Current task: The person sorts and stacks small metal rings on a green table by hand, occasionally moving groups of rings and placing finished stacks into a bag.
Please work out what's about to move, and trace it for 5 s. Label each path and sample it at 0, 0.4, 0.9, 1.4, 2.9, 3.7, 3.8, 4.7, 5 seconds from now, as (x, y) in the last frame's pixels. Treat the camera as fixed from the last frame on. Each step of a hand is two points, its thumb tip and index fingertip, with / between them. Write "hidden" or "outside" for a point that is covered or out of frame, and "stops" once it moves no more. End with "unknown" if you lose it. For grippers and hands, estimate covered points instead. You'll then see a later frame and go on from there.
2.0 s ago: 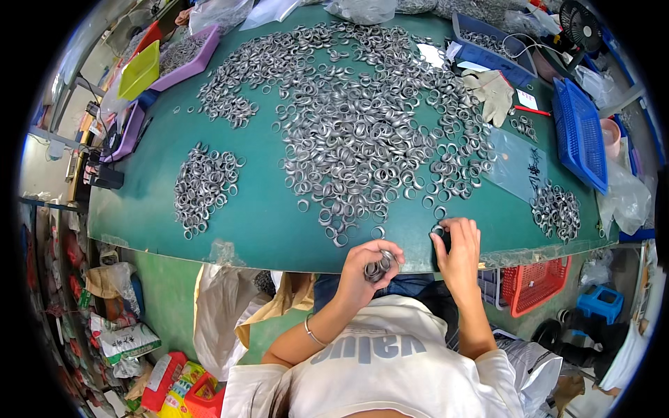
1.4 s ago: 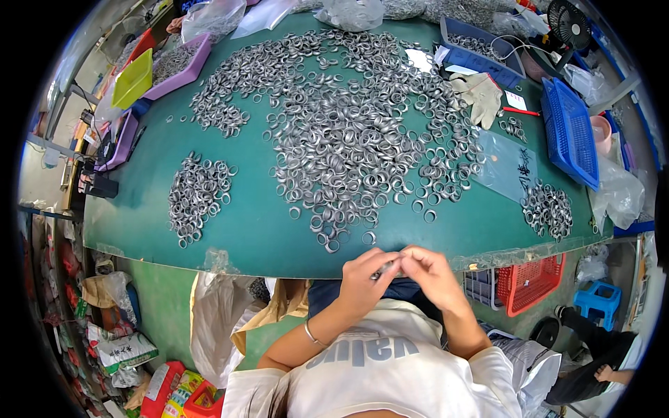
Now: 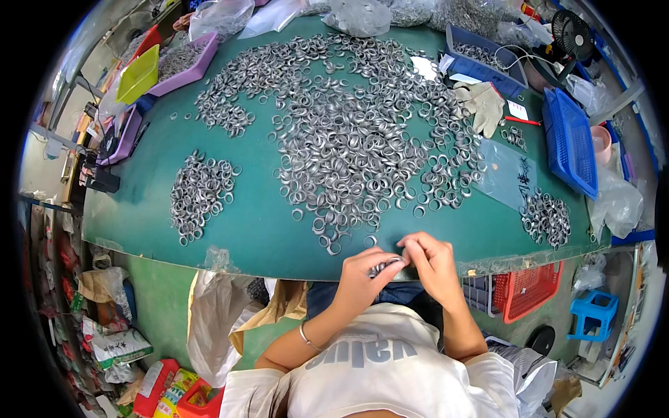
silver metal ring: (419, 211) (420, 214) (400, 247) (384, 256) hidden hidden hidden hidden hidden
left hand: (398, 265)/(398, 254) (388, 258)/(399, 255) (393, 257)/(394, 246) (385, 256)/(395, 245) (216, 261)/(223, 264) (283, 282)/(281, 284) (282, 271)/(281, 274) (284, 244)/(284, 248) (284, 244)/(285, 248)
right hand: (407, 246)/(407, 242) (419, 217)/(429, 210) (400, 244)/(400, 237) (392, 264)/(391, 251) (369, 263)/(366, 259) (291, 284)/(278, 256) (290, 287)/(282, 258) (302, 307)/(300, 276) (302, 307)/(295, 279)

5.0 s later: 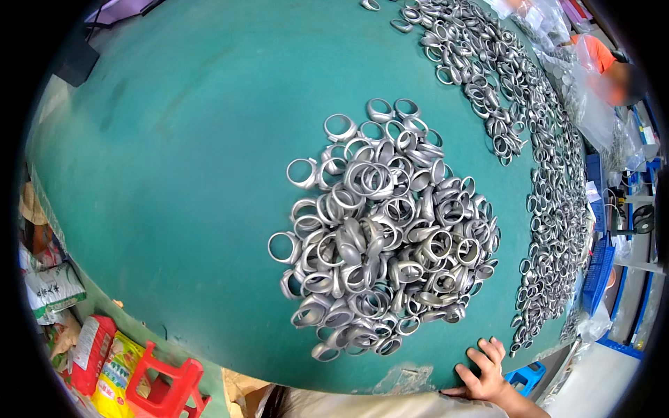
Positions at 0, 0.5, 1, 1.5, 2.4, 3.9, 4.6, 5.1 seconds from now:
left hand: (321, 245)/(318, 249) (321, 245)/(318, 249) (321, 244)/(319, 249) (321, 247)/(318, 252) (324, 309)/(322, 312) (448, 371)/(461, 361) (446, 364)/(453, 358) (439, 358)/(444, 354)
right hand: (438, 391)/(453, 370) (438, 389)/(451, 368) (438, 389)/(451, 369) (434, 386)/(445, 364) (441, 400)/(447, 387) (464, 353)/(458, 351) (469, 348)/(458, 350) (467, 346)/(458, 350)

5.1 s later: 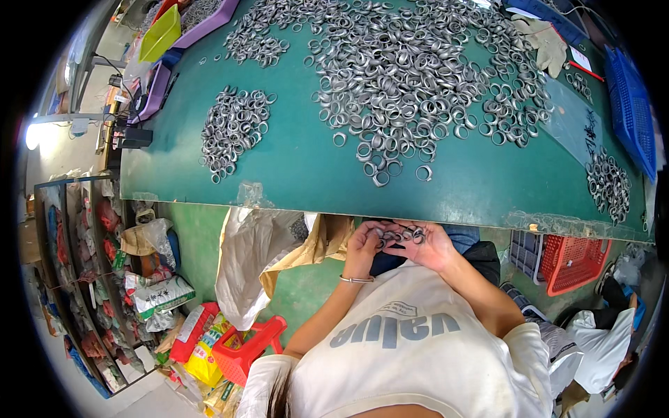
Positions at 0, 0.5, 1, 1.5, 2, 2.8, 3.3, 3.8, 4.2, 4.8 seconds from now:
handful of silver metal rings: (401, 236) (400, 236) (401, 236) (402, 236) (381, 231) (232, 147) hidden hidden hidden hidden
left hand: (377, 229)/(385, 226) (377, 231)/(385, 227) (376, 234)/(384, 229) (377, 225)/(389, 224) (370, 220)/(384, 216) (240, 134)/(236, 136) (272, 123)/(257, 103) (268, 129)/(263, 109) (280, 141)/(272, 114) (429, 196)/(435, 171)
right hand: (415, 217)/(393, 217) (416, 217)/(393, 217) (417, 218)/(395, 217) (412, 221)/(396, 222) (375, 235)/(375, 216) (375, 249)/(359, 237) (380, 206)/(367, 179) (410, 168)/(403, 155) (443, 148)/(433, 130) (451, 187)/(448, 177)

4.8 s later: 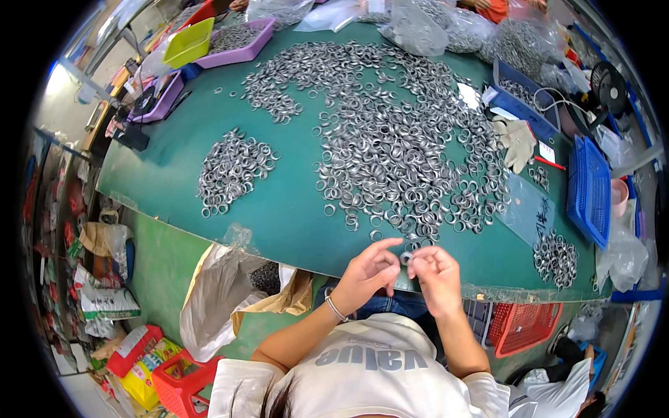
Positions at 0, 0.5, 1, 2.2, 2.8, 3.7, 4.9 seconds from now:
silver metal ring: hidden hidden (395, 264) (524, 184) hidden hidden hidden
left hand: (395, 268)/(402, 248) (380, 267)/(392, 260) (394, 280)/(397, 251) (382, 268)/(389, 255) (378, 270)/(387, 263) (396, 273)/(402, 255) (398, 257)/(410, 249)
right hand: (413, 262)/(412, 254) (417, 236)/(417, 228) (403, 265)/(397, 267) (519, 188)/(519, 188) (449, 224)/(453, 214) (424, 249)/(419, 252) (415, 262)/(419, 255)

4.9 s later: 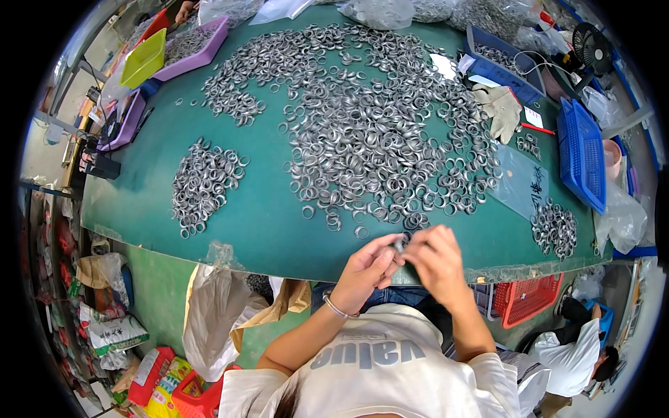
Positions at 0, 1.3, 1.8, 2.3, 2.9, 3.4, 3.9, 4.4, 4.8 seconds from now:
stack of silver metal rings: hidden (378, 276) (372, 264) (359, 273) (368, 278) (380, 268) (381, 273) (383, 262) (377, 278)
left hand: (389, 251)/(402, 241) (381, 260)/(394, 258) (368, 248)/(387, 231) (368, 250)/(383, 241) (377, 262)/(389, 243) (397, 263)/(401, 247) (386, 255)/(397, 256) (394, 256)/(397, 261) (386, 258)/(399, 251)
right hand: (409, 254)/(411, 248) (392, 202)/(389, 191) (392, 208)/(390, 196) (529, 221)/(535, 217) (429, 231)/(430, 218) (416, 255)/(412, 253) (438, 225)/(439, 220) (411, 265)/(410, 259) (430, 242)/(429, 236)

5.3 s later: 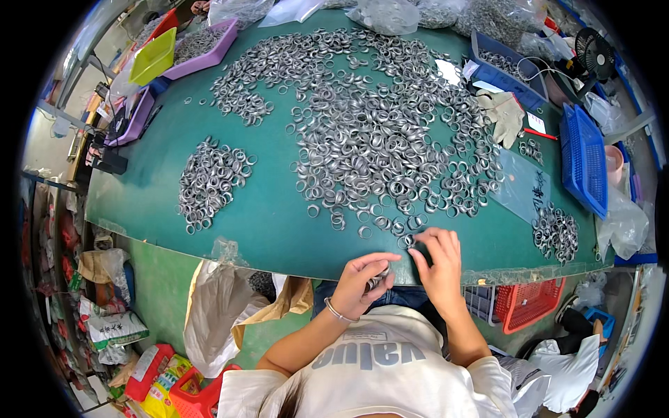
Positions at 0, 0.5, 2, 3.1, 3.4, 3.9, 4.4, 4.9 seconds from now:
stack of silver metal rings: (377, 278) (377, 269) (373, 268) (258, 240) (202, 175) hidden hidden hidden
left hand: (384, 261)/(397, 256) (391, 266)/(399, 258) (388, 266)/(390, 251) (270, 234)/(271, 225) (208, 170)/(207, 164) (276, 224)/(267, 197) (369, 261)/(375, 254) (363, 257)/(374, 246)
right hand: (416, 250)/(420, 238) (402, 269)/(399, 260) (398, 258)/(394, 258) (408, 235)/(410, 233) (402, 238)/(405, 236) (414, 230)/(413, 234) (387, 244)/(385, 245) (386, 204)/(387, 197)

